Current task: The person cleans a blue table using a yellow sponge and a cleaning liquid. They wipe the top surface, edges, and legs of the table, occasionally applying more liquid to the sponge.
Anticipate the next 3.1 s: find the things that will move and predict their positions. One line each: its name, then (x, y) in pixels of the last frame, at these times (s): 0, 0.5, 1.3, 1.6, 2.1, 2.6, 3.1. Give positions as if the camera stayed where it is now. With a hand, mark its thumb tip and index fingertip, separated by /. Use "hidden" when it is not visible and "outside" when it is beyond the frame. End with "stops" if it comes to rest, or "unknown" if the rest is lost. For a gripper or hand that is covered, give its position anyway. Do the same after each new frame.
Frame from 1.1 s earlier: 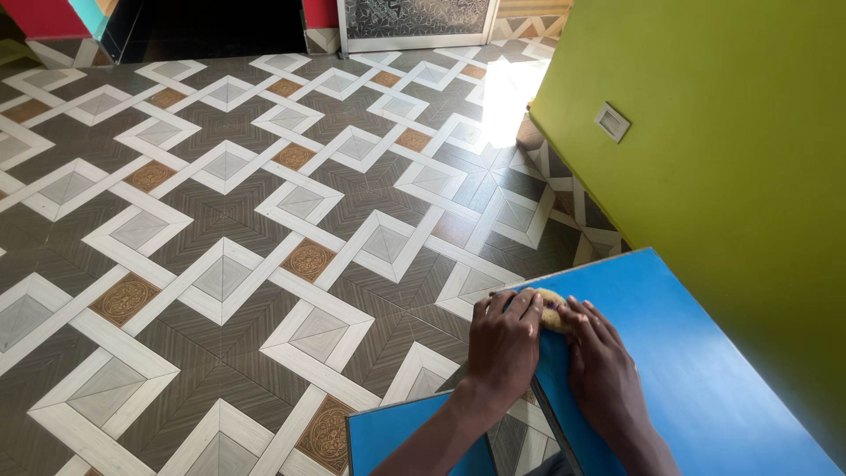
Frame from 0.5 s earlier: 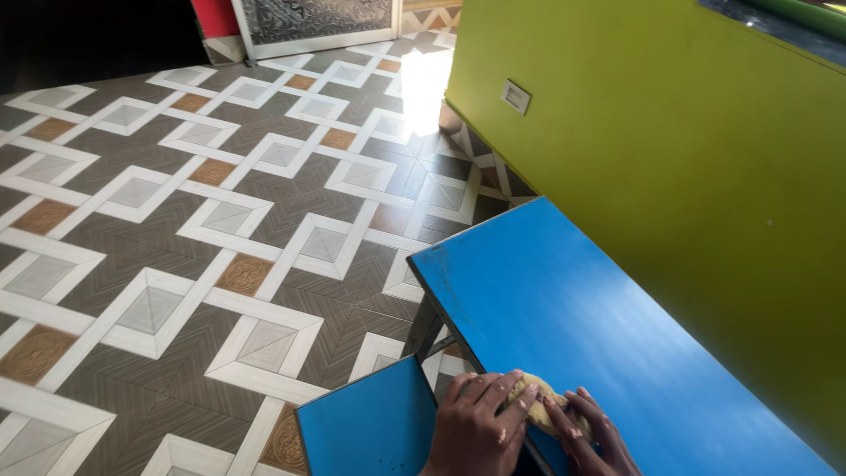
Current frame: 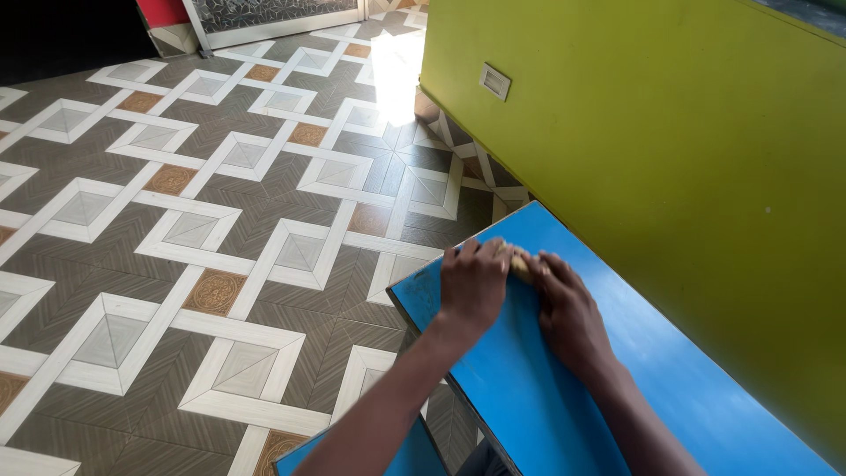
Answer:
yellow sponge: (518, 264) (540, 264) (569, 369) (582, 282) (586, 290) (617, 449) (672, 322)
left hand: (498, 264)/(507, 250) (520, 271)/(527, 257) (551, 373)/(568, 350) (561, 282)/(575, 267) (568, 294)/(577, 277) (598, 448)/(621, 424) (651, 321)/(665, 310)
right hand: (549, 301)/(530, 258) (563, 304)/(549, 264) (595, 413)/(583, 374) (610, 311)/(598, 289) (614, 322)/(601, 296) outside/(628, 453) (692, 352)/(690, 328)

